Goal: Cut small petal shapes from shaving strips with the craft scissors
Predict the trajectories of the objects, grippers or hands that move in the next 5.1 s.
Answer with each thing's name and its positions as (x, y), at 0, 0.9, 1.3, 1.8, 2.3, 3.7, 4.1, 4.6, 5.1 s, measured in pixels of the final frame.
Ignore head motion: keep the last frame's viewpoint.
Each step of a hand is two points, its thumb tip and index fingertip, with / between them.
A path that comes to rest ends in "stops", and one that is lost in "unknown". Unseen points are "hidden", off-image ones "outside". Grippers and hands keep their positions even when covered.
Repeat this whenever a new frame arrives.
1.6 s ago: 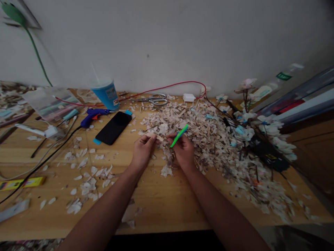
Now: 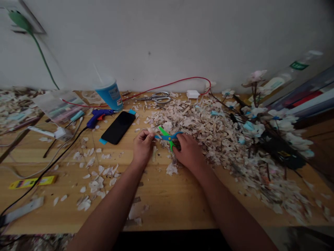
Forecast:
blue and green craft scissors: (169, 138) (168, 140) (158, 153) (164, 141) (165, 140) stops
pale shaving strip: (149, 132) (145, 130) (141, 131) (145, 134) (149, 132) (150, 137) stops
left hand: (155, 132)/(151, 137) (152, 130)/(145, 125) (148, 130)/(145, 128) (149, 130)/(146, 131) (158, 134)/(153, 130) (161, 137)/(155, 131) (160, 137)/(157, 135) (161, 137)/(156, 133) (160, 137)/(155, 130)
right hand: (175, 146)/(174, 140) (174, 148)/(172, 143) (165, 162)/(162, 154) (169, 151)/(169, 148) (169, 150)/(170, 150) (169, 151)/(169, 147) stops

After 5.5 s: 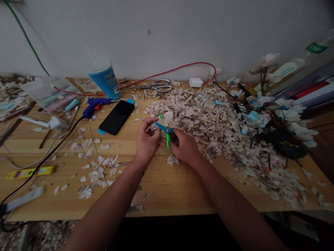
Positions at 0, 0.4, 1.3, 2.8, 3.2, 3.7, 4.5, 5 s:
pale shaving strip: (153, 127) (152, 126) (151, 124) (153, 123) (154, 124) (157, 126) (158, 125) (160, 125)
left hand: (162, 128)/(157, 120) (162, 126)/(155, 119) (159, 123)/(157, 125) (160, 125)/(159, 127) (162, 125)/(160, 128) (161, 124)/(159, 126) stops

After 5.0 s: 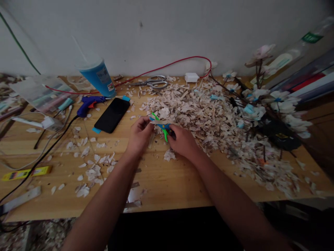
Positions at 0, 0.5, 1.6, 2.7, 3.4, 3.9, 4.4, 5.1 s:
blue and green craft scissors: (163, 126) (163, 127) (161, 127) (161, 126) (166, 123) (165, 124) (160, 128) (185, 114)
pale shaving strip: (155, 122) (154, 124) (154, 125) (155, 121) (150, 121) (146, 121) (147, 122) (142, 119)
left hand: (156, 123)/(153, 122) (155, 120)/(152, 121) (157, 124)/(154, 122) (156, 122)/(154, 123) (155, 122)/(153, 123) (151, 119)/(149, 122) (154, 123)/(151, 121) (144, 117)/(141, 120)
right hand: (168, 136)/(166, 133) (168, 137)/(166, 133) (167, 136)/(166, 133) (167, 137)/(166, 132) (171, 132)/(168, 130) (169, 134)/(170, 123) (165, 138)/(167, 137) (185, 119)/(171, 120)

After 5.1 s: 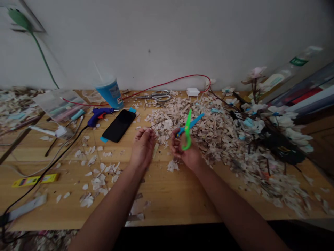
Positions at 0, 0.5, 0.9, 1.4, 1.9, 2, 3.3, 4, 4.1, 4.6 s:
blue and green craft scissors: (188, 127) (165, 138) stops
pale shaving strip: (148, 130) (153, 133) (152, 135) (152, 135) (153, 134) stops
left hand: (150, 129)/(147, 131) (157, 133)/(153, 133) (160, 135)/(156, 135) stops
right hand: (188, 131)/(175, 132) (161, 152)/(166, 150) (167, 151)/(168, 147) (168, 150)/(168, 147) (169, 149)/(167, 146) (170, 149)/(168, 145) (171, 146)/(169, 144) stops

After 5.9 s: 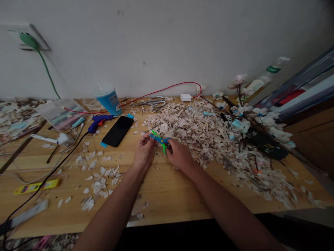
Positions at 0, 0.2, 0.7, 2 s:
blue and green craft scissors: (162, 141) (162, 142) (196, 129) outside
left hand: (156, 138)/(151, 136) (155, 137)/(151, 137) (135, 126)/(133, 127) (194, 240)/(194, 238)
right hand: (167, 149)/(166, 147) (166, 150)/(166, 147) (191, 138)/(188, 137) outside

